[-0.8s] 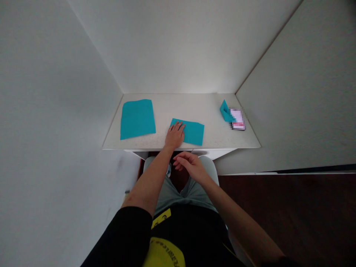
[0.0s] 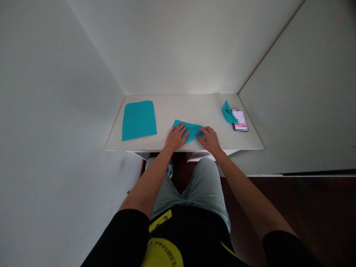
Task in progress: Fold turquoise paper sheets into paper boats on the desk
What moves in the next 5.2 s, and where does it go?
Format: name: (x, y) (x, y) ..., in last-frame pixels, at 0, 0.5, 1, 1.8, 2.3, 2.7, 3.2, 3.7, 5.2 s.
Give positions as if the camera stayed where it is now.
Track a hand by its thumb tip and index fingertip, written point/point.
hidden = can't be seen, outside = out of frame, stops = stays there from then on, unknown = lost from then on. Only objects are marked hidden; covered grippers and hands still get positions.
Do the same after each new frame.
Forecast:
turquoise paper sheet / boat: (189, 132) (189, 131) (189, 138) (188, 137) (191, 140) stops
left hand: (187, 133)/(187, 128) (189, 138)/(187, 127) (181, 153)/(185, 144) (191, 145)/(188, 136) (182, 140)/(189, 139) (188, 145)/(188, 141) (183, 148)/(186, 143) (183, 148)/(189, 144) (173, 141)/(171, 138)
right hand: (197, 135)/(197, 131) (193, 145)/(192, 137) (194, 140)/(199, 131) (193, 141)/(197, 131) (194, 149)/(193, 139) (188, 150)/(191, 138) (197, 147)/(195, 141) (190, 150)/(187, 142) (203, 137)/(204, 132)

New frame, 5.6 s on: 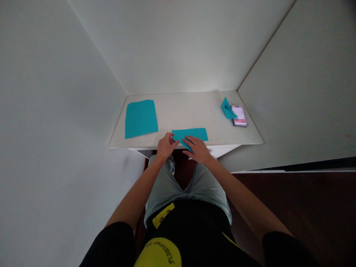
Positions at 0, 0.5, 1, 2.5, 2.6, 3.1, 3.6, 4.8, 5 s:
left hand: (177, 141)/(174, 136) (180, 144)/(180, 138) (177, 138)/(176, 131) (175, 138)/(181, 134) (176, 140)/(181, 137) (181, 149)/(181, 138) (179, 146)/(182, 140) (177, 142)/(179, 140) (177, 144)/(179, 142)
right hand: (183, 151)/(182, 140) (182, 155)/(181, 141) (200, 148)/(196, 143) (198, 136)/(193, 135) (198, 136)/(194, 136) (187, 154)/(182, 139) (197, 152)/(195, 137) (197, 137)/(196, 134) (194, 146)/(195, 135)

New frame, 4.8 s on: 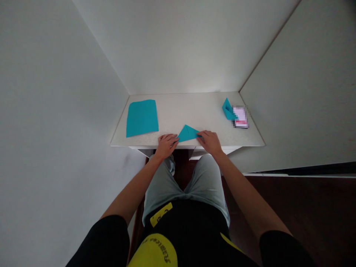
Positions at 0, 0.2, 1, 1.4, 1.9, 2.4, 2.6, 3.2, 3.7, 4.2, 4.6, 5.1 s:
left hand: (177, 142)/(179, 140) (177, 143)/(179, 142) (176, 142)/(178, 141) (176, 143)/(178, 141) (185, 142)/(187, 136) (182, 137)/(182, 127) (180, 135)/(177, 125) (176, 136)/(181, 132) (186, 138)/(185, 131) (189, 140)/(187, 127) (183, 147)/(183, 133) (180, 136)/(181, 137)
right hand: (197, 138)/(196, 135) (194, 146)/(196, 135) (199, 138)/(199, 134) (199, 137)/(200, 134) (199, 134)/(205, 125) (193, 130)/(191, 127) (192, 129)/(189, 124) (199, 134)/(194, 131) (193, 136)/(193, 133) (193, 137)/(191, 133) (192, 138)/(190, 134) (193, 135)/(192, 135)

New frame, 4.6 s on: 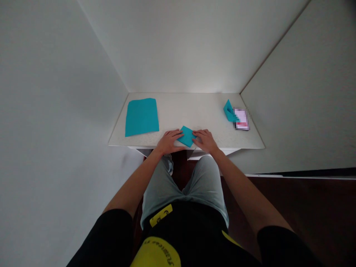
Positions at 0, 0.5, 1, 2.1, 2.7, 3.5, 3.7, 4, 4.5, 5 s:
left hand: (184, 148)/(184, 134) (181, 137)/(182, 138) (178, 134)/(180, 129) (179, 144)/(179, 144) (177, 137)/(180, 137) (186, 142)/(183, 137) (188, 142)/(185, 135) (188, 143)/(189, 137) (189, 148)/(190, 136) (188, 146)/(191, 137)
right hand: (192, 139)/(191, 135) (194, 136)/(193, 136) (191, 134)/(189, 130) (194, 145)/(194, 145) (199, 136)/(194, 135) (196, 147)/(194, 138) (199, 146)/(197, 138) (197, 143)/(195, 136) (196, 145)/(194, 139) (194, 147)/(194, 138)

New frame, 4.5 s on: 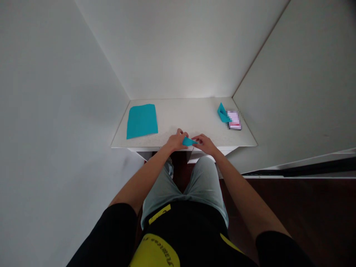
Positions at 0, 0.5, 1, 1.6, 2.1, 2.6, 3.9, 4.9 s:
turquoise paper sheet / boat: (189, 142) (186, 140) (185, 137) (187, 136) (185, 136) (186, 136) (190, 145) (186, 134)
left hand: (187, 148)/(187, 137) (185, 146)/(188, 137) (184, 142)/(186, 133) (185, 145)/(186, 135) (185, 144)/(178, 137) (186, 137)/(184, 134) (188, 140)/(187, 141) (173, 130)/(171, 134)
right hand: (193, 145)/(191, 140) (191, 146)/(190, 138) (186, 141)/(186, 132) (189, 135)/(189, 129) (188, 143)/(190, 139) (187, 142)/(190, 137) (189, 136)/(191, 141) (203, 128)/(200, 131)

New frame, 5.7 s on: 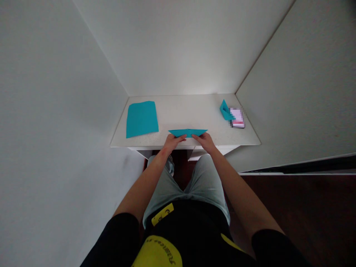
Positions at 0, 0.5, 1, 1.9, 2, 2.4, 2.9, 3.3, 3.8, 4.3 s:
turquoise paper sheet / boat: (188, 133) (187, 135) (185, 135) (188, 133) (193, 130) (222, 117) (216, 119) stops
left hand: (187, 135)/(185, 134) (181, 137)/(180, 131) (185, 145)/(184, 136) (177, 138)/(173, 124) (178, 139)/(168, 121) (179, 139)/(173, 125) (218, 155)/(239, 170) (194, 146)/(206, 152) (159, 128)/(165, 128) (146, 133)/(149, 130)
right hand: (193, 134)/(194, 136) (189, 136)/(192, 138) (187, 144)/(186, 136) (197, 140)/(195, 141) (204, 136)/(202, 136) (227, 125)/(227, 125) (177, 121)/(169, 125) (164, 134)/(166, 142) (174, 167)/(172, 167) (196, 179)/(196, 184)

